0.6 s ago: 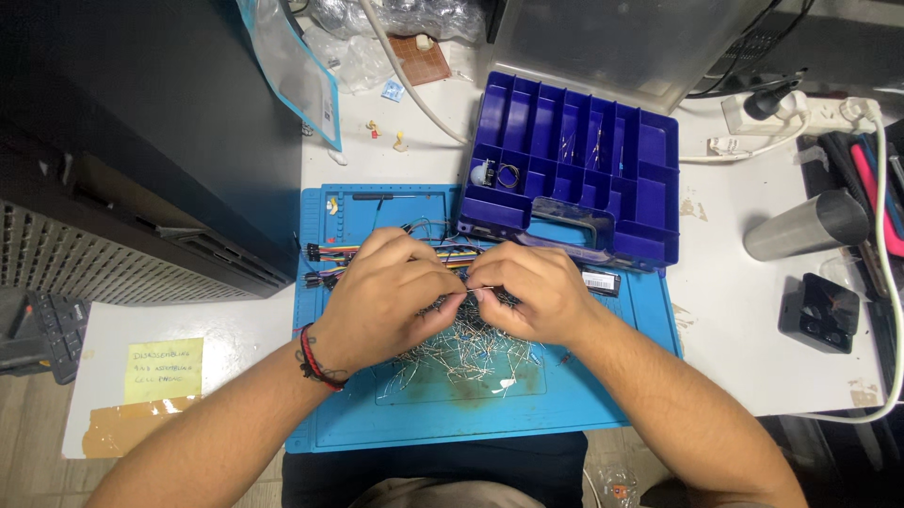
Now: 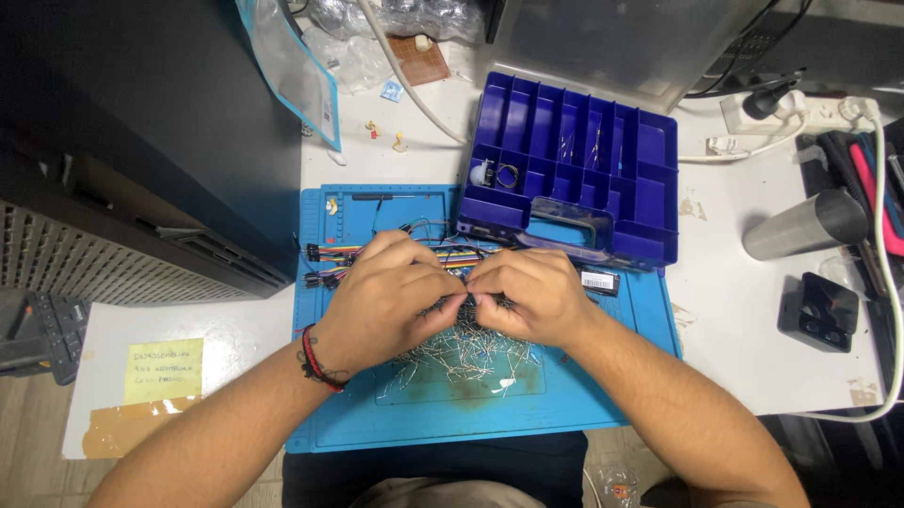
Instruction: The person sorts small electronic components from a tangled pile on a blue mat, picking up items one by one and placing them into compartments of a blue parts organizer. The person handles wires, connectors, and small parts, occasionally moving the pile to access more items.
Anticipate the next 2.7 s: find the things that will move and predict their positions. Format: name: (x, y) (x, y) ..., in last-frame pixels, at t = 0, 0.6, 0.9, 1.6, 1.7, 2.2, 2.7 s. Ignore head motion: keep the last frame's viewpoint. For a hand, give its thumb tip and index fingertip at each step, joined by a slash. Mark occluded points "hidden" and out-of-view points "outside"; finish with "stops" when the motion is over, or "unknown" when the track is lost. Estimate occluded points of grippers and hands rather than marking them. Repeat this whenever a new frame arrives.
right hand: (472, 289)/(473, 295) (473, 280)/(474, 285) (471, 282)/(475, 288) (472, 274)/(469, 278) (467, 279)/(466, 283) (471, 279)/(471, 272) (470, 283)/(471, 280)

